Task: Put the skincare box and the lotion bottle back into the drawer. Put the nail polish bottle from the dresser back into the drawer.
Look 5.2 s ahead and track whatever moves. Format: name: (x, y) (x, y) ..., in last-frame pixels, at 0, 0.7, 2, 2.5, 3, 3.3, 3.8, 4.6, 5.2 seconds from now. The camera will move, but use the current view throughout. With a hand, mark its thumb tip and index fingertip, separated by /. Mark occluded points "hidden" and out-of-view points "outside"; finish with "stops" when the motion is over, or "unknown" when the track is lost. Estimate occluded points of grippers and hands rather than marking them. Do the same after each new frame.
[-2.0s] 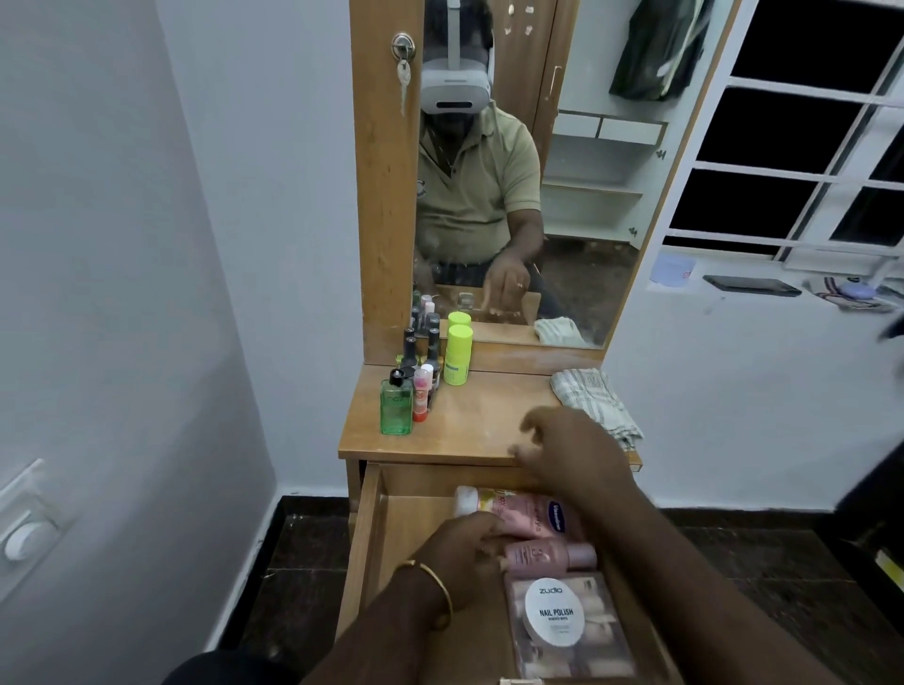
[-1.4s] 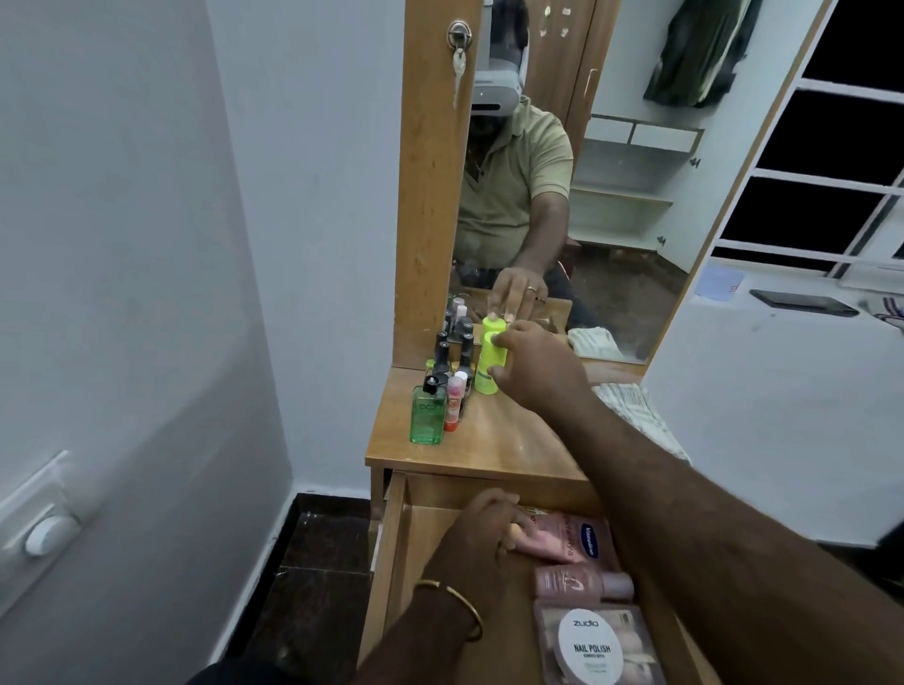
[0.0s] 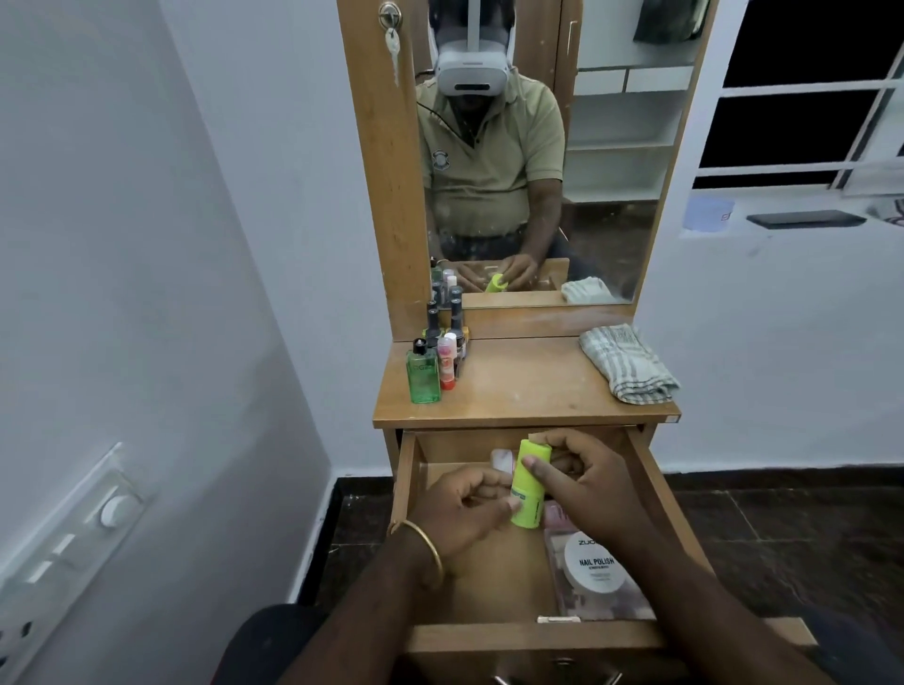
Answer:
neon yellow-green bottle: (530, 484) (526, 539) (541, 585) stops
clear green bottle with black cap: (422, 374) (422, 374) (422, 374) (422, 374) (418, 384) (447, 411) (508, 526) (506, 580) (508, 598)
left hand: (515, 503)/(516, 484) (533, 563)/(524, 522) (555, 615)/(535, 557) (460, 453)/(439, 427) (444, 448)/(432, 427) (419, 426)/(437, 431) (498, 520)/(501, 500) (505, 562)/(497, 540) (508, 593)/(496, 566)
right hand: (528, 464)/(532, 445) (514, 492)/(526, 506) (519, 544)/(531, 548) (473, 419)/(481, 385) (407, 366)/(399, 344) (449, 391)/(447, 358) (502, 498)/(500, 474) (500, 544)/(501, 529) (500, 562)/(497, 553)

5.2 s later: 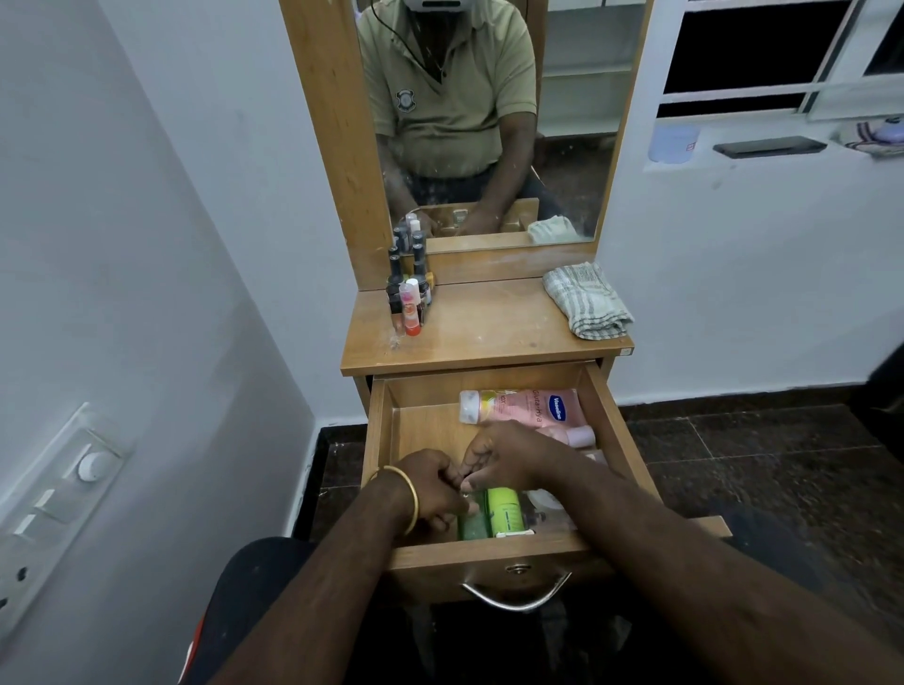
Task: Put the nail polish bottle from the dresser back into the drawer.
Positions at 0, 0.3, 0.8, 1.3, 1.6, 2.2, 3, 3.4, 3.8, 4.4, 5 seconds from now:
small pink tube with red cap: (411, 309) (411, 309) (408, 311) (431, 327) (457, 404) (475, 453) (485, 454) stops
brown nail polish with black cap: (395, 312) (395, 312) (395, 312) (395, 312) (395, 312) (395, 312) (395, 312) (395, 312) (396, 312) (396, 362) (413, 373)
left hand: (474, 513)/(464, 491) (450, 442)/(458, 424) (425, 405)/(421, 380) (429, 403)/(410, 368) (448, 422)/(450, 403) (458, 446)/(464, 441) (451, 430)/(451, 405) (448, 416)/(445, 383) (440, 411)/(437, 377) (398, 377)/(385, 349) (409, 380)/(407, 350)
right hand: (466, 487)/(464, 480) (465, 425)/(463, 420) (411, 318)/(401, 270) (431, 325)/(430, 305) (471, 397)/(474, 383) (492, 449)/(489, 443) (487, 391)/(480, 383) (407, 315)/(403, 271) (396, 321)/(392, 301) (394, 362)/(386, 353) (410, 301)/(408, 278)

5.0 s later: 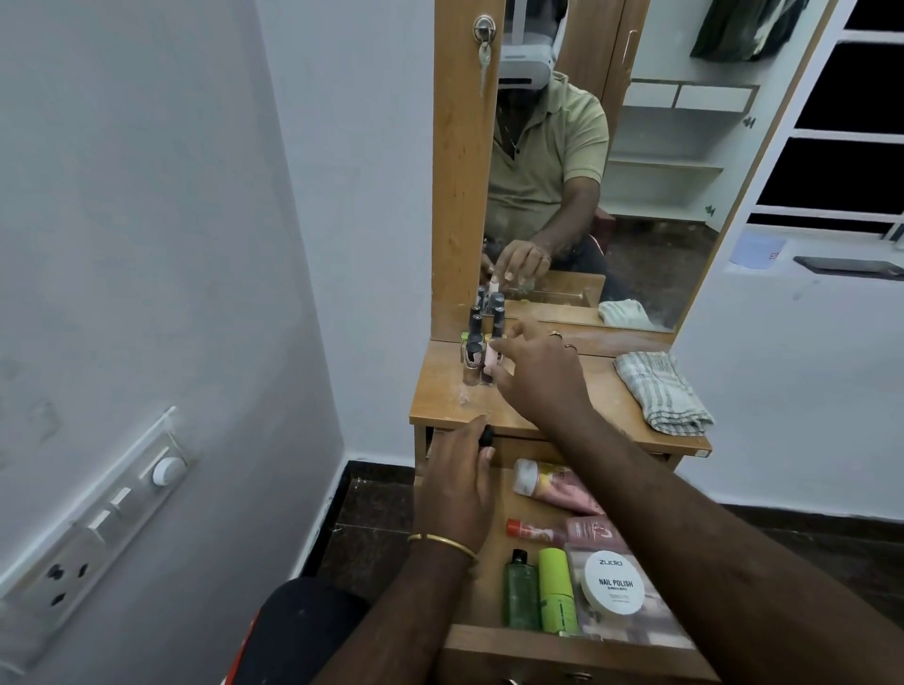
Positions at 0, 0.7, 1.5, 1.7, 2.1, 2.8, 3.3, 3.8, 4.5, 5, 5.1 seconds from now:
brown nail polish with black cap: (486, 436) (489, 446) (439, 583) (437, 586) (435, 591) (430, 600) stops
dark nail polish with white cap: (490, 363) (517, 406) (468, 579) (467, 590) (457, 604) (448, 603) stops
nude nail polish with dark grey cap: (494, 353) (494, 353) (494, 353) (494, 353) (494, 353) (494, 353) (494, 353) (492, 357) (498, 476) (472, 564) (473, 567)
peach nail polish with black cap: (472, 363) (472, 363) (472, 363) (472, 363) (472, 363) (472, 363) (472, 363) (472, 363) (468, 365) (443, 536) (446, 550)
left hand: (486, 445)/(484, 413) (489, 457)/(495, 429) (440, 604)/(456, 586) (436, 606)/(452, 600) (429, 600)/(455, 593) (427, 391)/(422, 379) (418, 406)/(417, 394) (435, 379)/(434, 358) (480, 376)/(476, 362) (453, 557)/(478, 506) (456, 569)/(479, 528)
right hand: (493, 364)/(493, 341) (514, 408)/(525, 381) (471, 582)/(466, 557) (469, 596)/(467, 563) (467, 621)/(456, 565) (462, 549)/(463, 520) (495, 364)/(494, 327) (489, 361)/(491, 342) (490, 492)/(498, 448) (476, 581)/(470, 527) (477, 584)/(472, 527)

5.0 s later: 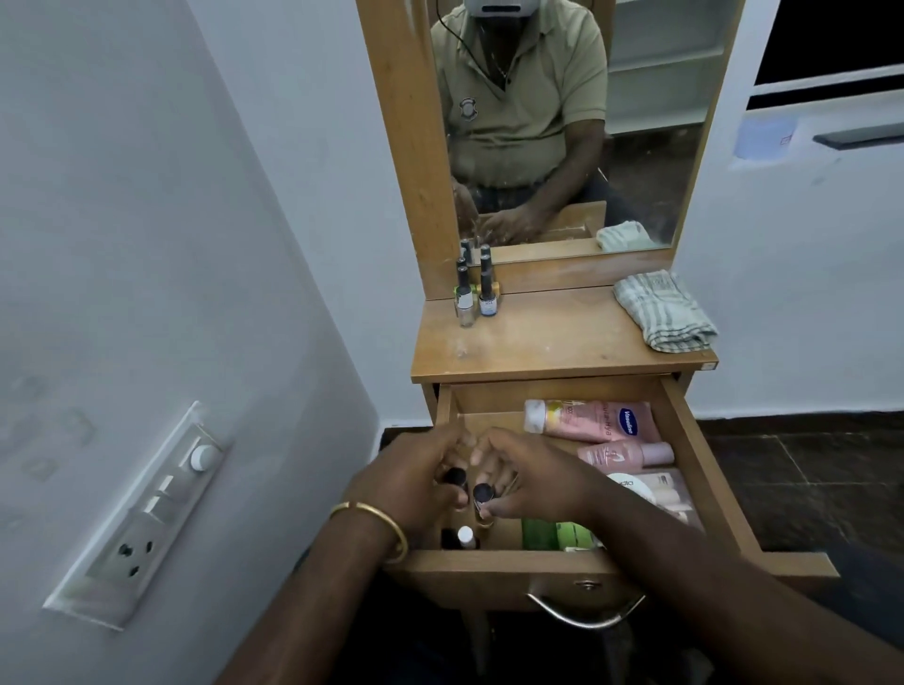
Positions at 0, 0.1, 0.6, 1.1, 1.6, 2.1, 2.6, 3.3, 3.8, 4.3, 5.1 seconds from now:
nude nail polish with dark grey cap: (483, 501) (486, 504) (480, 519) stops
peach nail polish with black cap: (453, 480) (458, 493) (457, 501) (455, 509) (454, 517) stops
blue nail polish with black cap: (487, 298) (487, 298) (487, 298) (487, 298) (487, 298) (487, 298) (495, 298) (503, 365) (463, 486) (454, 499) (456, 497)
pale nail polish with dark cap: (465, 306) (465, 306) (465, 306) (465, 306) (465, 306) (465, 306) (468, 295) (459, 308) (439, 410) (440, 423) (483, 477)
left hand: (461, 497)/(478, 449) (466, 507)/(482, 468) (462, 507)/(471, 503) (461, 508)/(472, 507) (480, 421)/(478, 402) (477, 349)/(465, 312) (477, 300)/(460, 271) (469, 310)/(462, 295) (448, 420)/(445, 412) (450, 433)/(449, 418) (472, 448)/(469, 440)
right hand: (488, 516)/(475, 469) (490, 518)/(478, 469) (490, 539)/(466, 474) (492, 540)/(467, 482) (503, 415)/(493, 398) (496, 299)/(484, 262) (491, 294)/(493, 286) (510, 359)/(519, 331) (457, 485)/(453, 448) (448, 501)/(456, 464) (487, 494)/(483, 479)

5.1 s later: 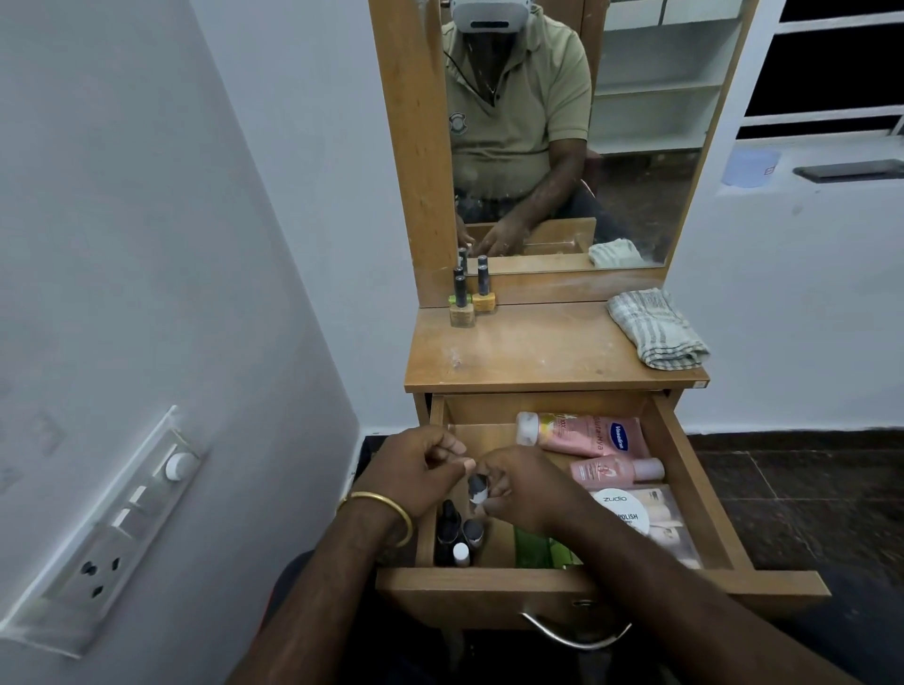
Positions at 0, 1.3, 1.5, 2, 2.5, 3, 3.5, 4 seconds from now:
pale nail polish with dark cap: (477, 491) (467, 510) stops
square beige nail polish: (462, 308) (462, 308) (462, 308) (459, 305) (465, 396) (450, 482) stops
left hand: (469, 462)/(465, 454) (457, 403)/(457, 393) (458, 349)/(456, 336) (435, 319)/(429, 331) (424, 323)/(410, 326) (426, 327)/(412, 335) stops
right hand: (481, 509)/(478, 494) (493, 474)/(465, 451) (484, 378)/(478, 365) (457, 298)/(455, 272) (468, 381)/(467, 366) (438, 486)/(442, 477) (441, 422)/(446, 416) (481, 303)/(483, 267)

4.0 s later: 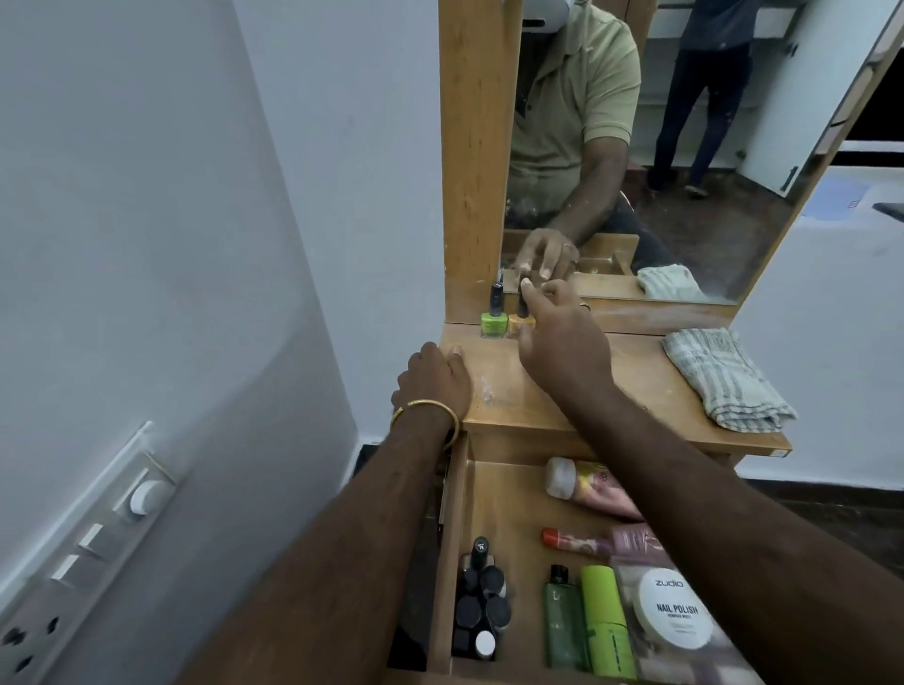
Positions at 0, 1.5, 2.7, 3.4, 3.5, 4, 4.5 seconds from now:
square orange nail polish: (520, 319) (473, 538) (478, 534) (478, 534) (478, 534) (478, 534) hidden
square lime green nail polish: (494, 318) (494, 318) (504, 399) (478, 511) (477, 513) (483, 516) hidden
left hand: (454, 349)/(437, 360) (452, 351)/(432, 357) (450, 352)/(432, 359) (450, 352)/(432, 360) (450, 352)/(431, 359) (458, 353)/(434, 349) outside/(594, 518)
right hand: (522, 327)/(529, 286) (467, 524)/(467, 537) (510, 387)/(513, 370) (476, 502)/(491, 519) (473, 502)/(482, 521) (508, 519)/(505, 478) outside/(622, 590)

